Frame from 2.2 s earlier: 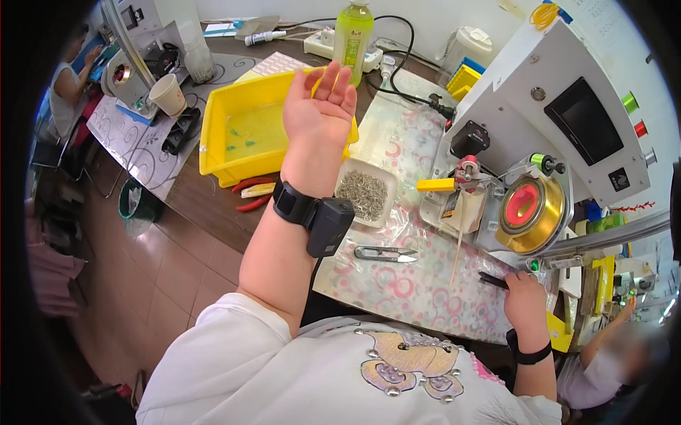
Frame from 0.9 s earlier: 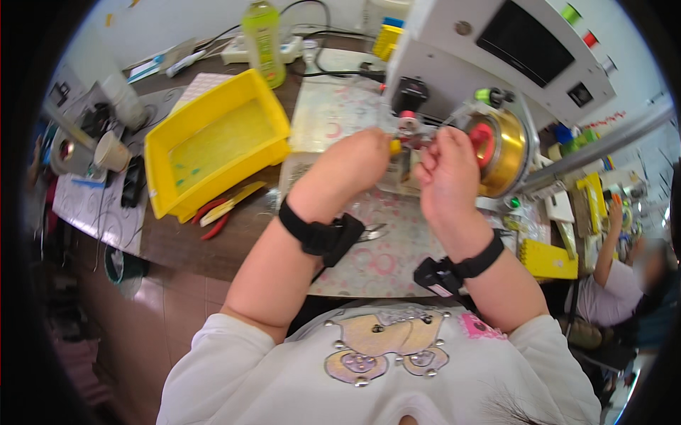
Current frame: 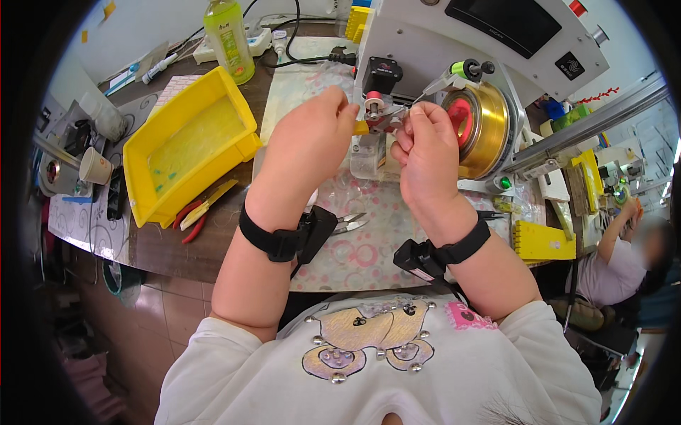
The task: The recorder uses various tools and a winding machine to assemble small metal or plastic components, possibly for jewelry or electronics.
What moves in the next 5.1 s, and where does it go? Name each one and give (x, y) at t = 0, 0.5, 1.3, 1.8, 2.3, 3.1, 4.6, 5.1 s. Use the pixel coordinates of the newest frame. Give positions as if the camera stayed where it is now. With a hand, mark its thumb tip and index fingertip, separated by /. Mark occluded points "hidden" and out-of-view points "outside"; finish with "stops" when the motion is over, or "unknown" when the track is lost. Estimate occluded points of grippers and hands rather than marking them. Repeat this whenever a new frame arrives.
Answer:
white glue bottle with blue needle tip: hidden hidden hidden (585, 136) (668, 212) (501, 145) (576, 254) (609, 273)
left hand: (353, 111)/(339, 123) (396, 104)/(397, 95) (390, 128)/(397, 126) (363, 125)/(371, 127) (385, 127)/(394, 127) (384, 121)/(389, 119) (372, 114)/(384, 108) (372, 112)/(384, 108)
right hand: (415, 105)/(410, 111) (418, 104)/(412, 108) (559, 184)/(554, 179) (585, 132)/(587, 132) (670, 232)/(672, 202) (570, 182)/(533, 128) (578, 297)/(602, 252) (636, 286)/(620, 268)

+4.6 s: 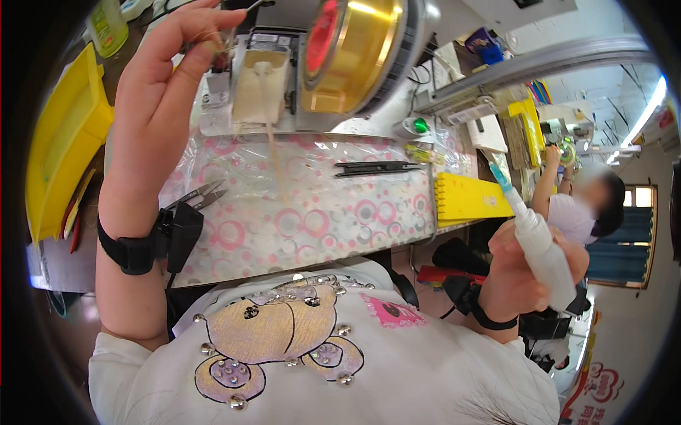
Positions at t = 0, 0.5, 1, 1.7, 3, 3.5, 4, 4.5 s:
white glue bottle with blue needle tip: (541, 250) (586, 272) (560, 214) (397, 198) stops
yellow-green lighter: (424, 154) (424, 154) (424, 154) (424, 154) (427, 153) (500, 207) (457, 199) (444, 194)
left hand: (194, 48)/(213, 36) (196, 45)/(214, 35) (192, 45)/(212, 33) (186, 45)/(214, 27) (185, 42)/(208, 29) (183, 41)/(206, 30) (182, 39)/(205, 26) (178, 38)/(203, 25)
right hand: (534, 296)/(569, 231) (615, 282)/(592, 252) (520, 227)/(548, 203) (363, 243)/(365, 199) (437, 163)/(435, 143) (488, 213)/(486, 195) (455, 199)/(446, 205) (445, 200)/(438, 202)

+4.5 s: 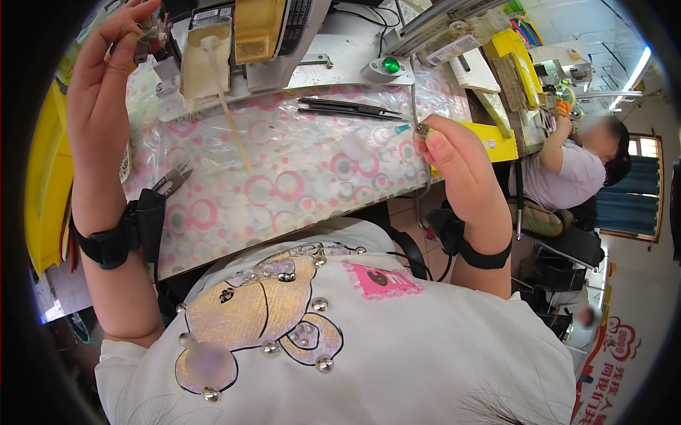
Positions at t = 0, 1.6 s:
white glue bottle with blue needle tip: (372, 140) (572, 40)
left hand: (119, 42)/(141, 22) (148, 40)/(152, 32)
right hand: (427, 140)/(423, 144) (565, 90)/(540, 33)

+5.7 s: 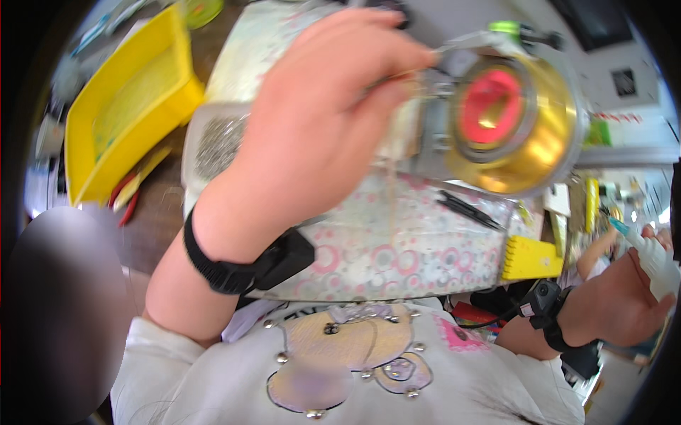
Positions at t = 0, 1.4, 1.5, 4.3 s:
black tweezers: (468, 210) (475, 226) (473, 232) (511, 270)
left hand: (382, 80)/(401, 82) (367, 85)/(387, 79) (374, 92)/(398, 80) unknown

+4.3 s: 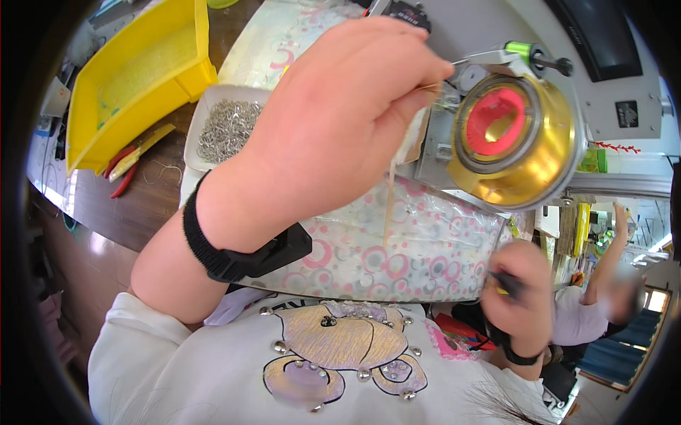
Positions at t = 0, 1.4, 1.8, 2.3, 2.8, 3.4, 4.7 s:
small metal hook with green wrapping and line: hidden (521, 161) (571, 309) (558, 352) (565, 364) (555, 352) (545, 362)
right hand: (492, 282)/(502, 270) (514, 165)/(515, 164) (565, 303)/(578, 306) (543, 341)/(571, 359) (540, 337)/(573, 359) (550, 349)/(570, 359) (548, 369)/(544, 361)

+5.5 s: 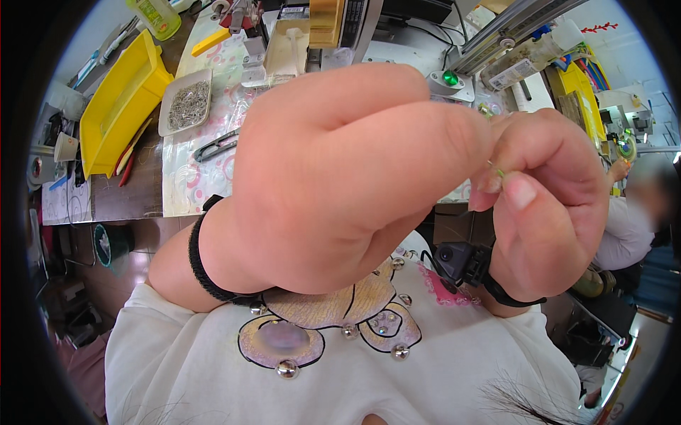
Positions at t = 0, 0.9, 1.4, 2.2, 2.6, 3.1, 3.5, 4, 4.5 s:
small metal hook with green wrapping and line: (498, 172) (508, 178) (440, 92) (405, 73) (454, 146) (490, 274) (500, 303) (507, 269) (493, 248)
left hand: (433, 162)/(467, 150) (442, 171)/(464, 154) (399, 111)/(402, 96) (374, 83)/(379, 76) (389, 136)/(431, 125) (427, 254)/(460, 246) (453, 302)/(466, 282) (438, 262)/(472, 263) (435, 235)/(466, 236)
right hand: (510, 191)/(488, 179) (550, 208)/(509, 163) (564, 163)/(561, 103) (524, 54)/(535, 54) (604, 168)/(599, 160) (607, 263)/(628, 226) (514, 309)/(528, 306) (521, 265)/(532, 270) (510, 259)/(510, 251)

